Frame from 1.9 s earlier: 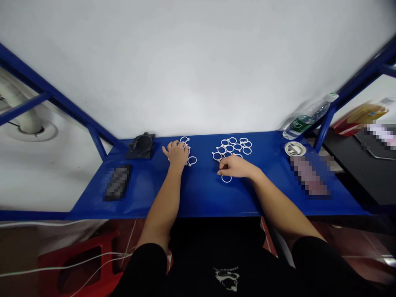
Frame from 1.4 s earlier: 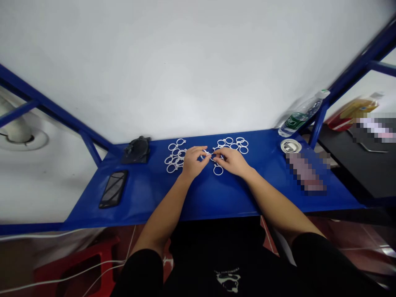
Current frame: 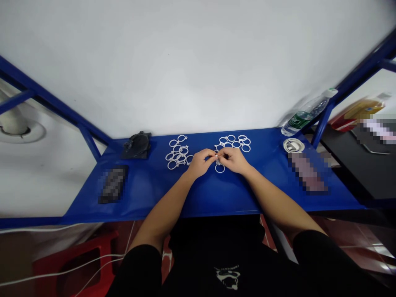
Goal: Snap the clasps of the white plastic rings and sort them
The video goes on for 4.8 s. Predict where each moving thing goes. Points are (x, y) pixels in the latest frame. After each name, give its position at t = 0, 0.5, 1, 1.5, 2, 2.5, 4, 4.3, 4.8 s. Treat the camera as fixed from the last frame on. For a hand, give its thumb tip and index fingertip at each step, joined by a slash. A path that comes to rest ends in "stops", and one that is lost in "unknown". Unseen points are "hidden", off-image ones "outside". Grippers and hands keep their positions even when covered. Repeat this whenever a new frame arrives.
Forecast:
white plastic ring: (217, 157) (231, 162) (227, 163) (227, 163) (227, 163) (227, 163) (227, 163) (227, 163) hidden
white plastic ring: hidden hidden (184, 147) (186, 143) (214, 158) (217, 154) (237, 146) hidden hidden
white plastic ring: (189, 159) (189, 159) (189, 159) (189, 159) (189, 159) (189, 159) (190, 159) (193, 157) (213, 153)
left hand: (218, 156)/(216, 159) (190, 146)/(186, 143) (186, 145)/(186, 146) (185, 140)/(185, 139) (217, 155)/(217, 157) (217, 154)/(217, 153) (192, 161)/(186, 159) (197, 160)/(192, 163) (213, 151)/(213, 159)
right hand: (219, 157)/(218, 159) (232, 158)/(232, 160) (223, 154)/(224, 155) (221, 155)/(220, 156) (218, 154)/(219, 156) (219, 153)/(216, 153) (235, 141)/(236, 143) (226, 147)/(227, 148) (215, 158)/(214, 157)

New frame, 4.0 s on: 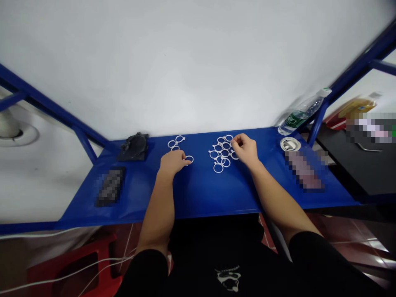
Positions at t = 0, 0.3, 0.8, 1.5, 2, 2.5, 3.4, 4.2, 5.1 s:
white plastic ring: (189, 159) (191, 157) (211, 153) (212, 153) (212, 154) (214, 154) hidden hidden hidden
white plastic ring: hidden hidden hidden hidden hidden hidden (181, 152) (192, 158) (212, 156)
left hand: (191, 161)/(184, 160) (195, 160)/(190, 164) (211, 151)/(211, 159) (212, 154)/(213, 155) (212, 154)/(213, 154) (209, 152)/(209, 152) (186, 149)/(183, 149) (189, 154)/(192, 152) (211, 155)/(213, 152)
right hand: (233, 141)/(234, 143) (224, 147)/(225, 148) (213, 158)/(212, 157) (216, 155)/(215, 154) (215, 155)/(214, 154) (218, 153)/(217, 154) (221, 150)/(218, 145) (217, 154)/(213, 149) (215, 155)/(212, 155)

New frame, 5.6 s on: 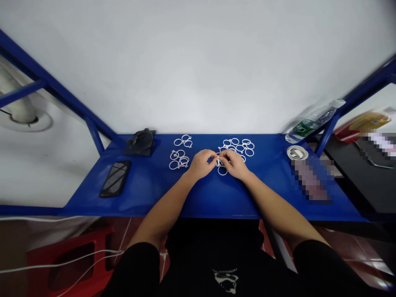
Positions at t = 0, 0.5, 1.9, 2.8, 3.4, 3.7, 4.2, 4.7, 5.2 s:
white plastic ring: (187, 144) (187, 144) (218, 164) (226, 158) hidden hidden hidden hidden hidden
white plastic ring: (174, 155) (174, 155) (174, 155) (176, 151) (177, 148) (182, 145) (217, 159) stops
left hand: (215, 157)/(216, 158) (212, 152)/(216, 150) (221, 157)/(219, 159) (200, 145)/(197, 145) (177, 149)/(179, 145) (182, 145)/(185, 141) (219, 156)/(220, 157) stops
right hand: (220, 157)/(219, 159) (223, 156)/(225, 157) (220, 160)/(218, 161) (228, 151)/(230, 155) (225, 154)/(226, 157) (224, 155)/(223, 157) (219, 158)/(214, 156) (220, 158)/(217, 157) (221, 158)/(218, 160)

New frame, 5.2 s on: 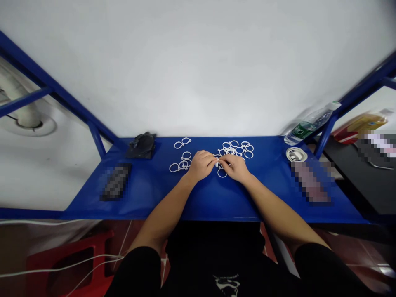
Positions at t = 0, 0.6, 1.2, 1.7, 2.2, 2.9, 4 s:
white plastic ring: (218, 162) (226, 155) hidden hidden hidden hidden hidden
white plastic ring: (186, 155) (186, 156) (186, 157) (201, 153) (216, 158) (219, 161) hidden
white plastic ring: hidden hidden hidden hidden (185, 164) (185, 164) (200, 154)
left hand: (217, 160)/(217, 161) (204, 152)/(202, 149) (183, 154)/(183, 158) (200, 149)/(199, 152) (217, 160)/(219, 157) (218, 160)/(219, 160) (199, 149)/(199, 152)
right hand: (220, 161)/(217, 162) (228, 152)/(228, 151) (227, 155)/(226, 152) (232, 163)/(228, 156) (219, 162)/(217, 159) (220, 160)/(217, 161) (215, 166)/(212, 160)

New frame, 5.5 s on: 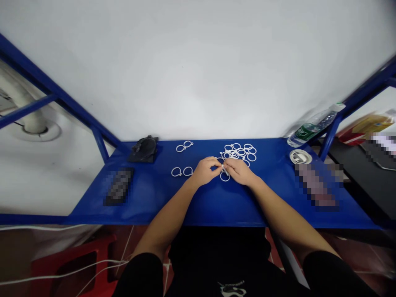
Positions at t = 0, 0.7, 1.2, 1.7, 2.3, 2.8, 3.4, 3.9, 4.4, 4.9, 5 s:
white plastic ring: (223, 167) (239, 152) hidden hidden hidden hidden hidden hidden hidden hidden hidden
white plastic ring: (187, 171) hidden hidden (204, 169) (212, 161) (223, 160) (221, 163) (232, 157) hidden hidden hidden
white plastic ring: (176, 172) (176, 172) (176, 172) (176, 172) (176, 172) (176, 172) (176, 172) (198, 186) (211, 163) (217, 162) (219, 161)
left hand: (221, 167)/(222, 168) (201, 164)/(199, 154) (197, 170)/(197, 162) (205, 158)/(210, 151) (214, 161)/(215, 159) (219, 159)/(222, 157) (219, 159)/(219, 162) (199, 184)/(198, 176) (207, 161)/(206, 164) (212, 159)/(212, 156) (215, 160)/(216, 154)
right hand: (224, 165)/(224, 171) (239, 150)/(244, 157) (220, 159)/(226, 164) (210, 171)/(209, 165) (216, 164)/(216, 161) (224, 159)/(221, 158) (223, 161)/(220, 160) (233, 154)/(235, 158) (216, 170)/(213, 163) (221, 163)/(215, 160) (223, 161)/(217, 158)

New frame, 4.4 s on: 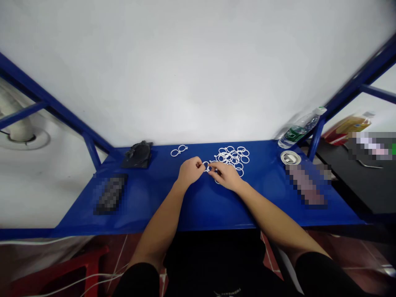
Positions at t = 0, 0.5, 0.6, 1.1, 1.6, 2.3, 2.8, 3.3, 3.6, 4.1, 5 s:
white plastic ring: (205, 167) (211, 166) (213, 164) (214, 168) (223, 162) hidden hidden hidden hidden hidden hidden
white plastic ring: (182, 148) (182, 148) (182, 148) (182, 148) (182, 148) (191, 157) (216, 161) (215, 161) (212, 163) hidden hidden
white plastic ring: (174, 153) (174, 153) (174, 153) (174, 153) (174, 153) (184, 156) (210, 167) (208, 168) (206, 168) (212, 165) (213, 165)
left hand: (202, 165)/(201, 168) (206, 162)/(207, 160) (209, 163)/(210, 158) (212, 166)/(213, 168) (207, 158)/(207, 154) (189, 161)/(195, 158) (212, 165)/(217, 159) (213, 165)/(216, 162) (213, 164)/(215, 164) (212, 165)/(212, 165) (213, 165)/(211, 167)
right hand: (210, 173)/(207, 166) (215, 166)/(209, 164) (217, 165)/(211, 161) (215, 167)/(211, 166) (223, 159)/(220, 159) (227, 160)/(225, 159) (220, 162)/(217, 156) (217, 165)/(213, 162) (216, 165)/(213, 164) stops

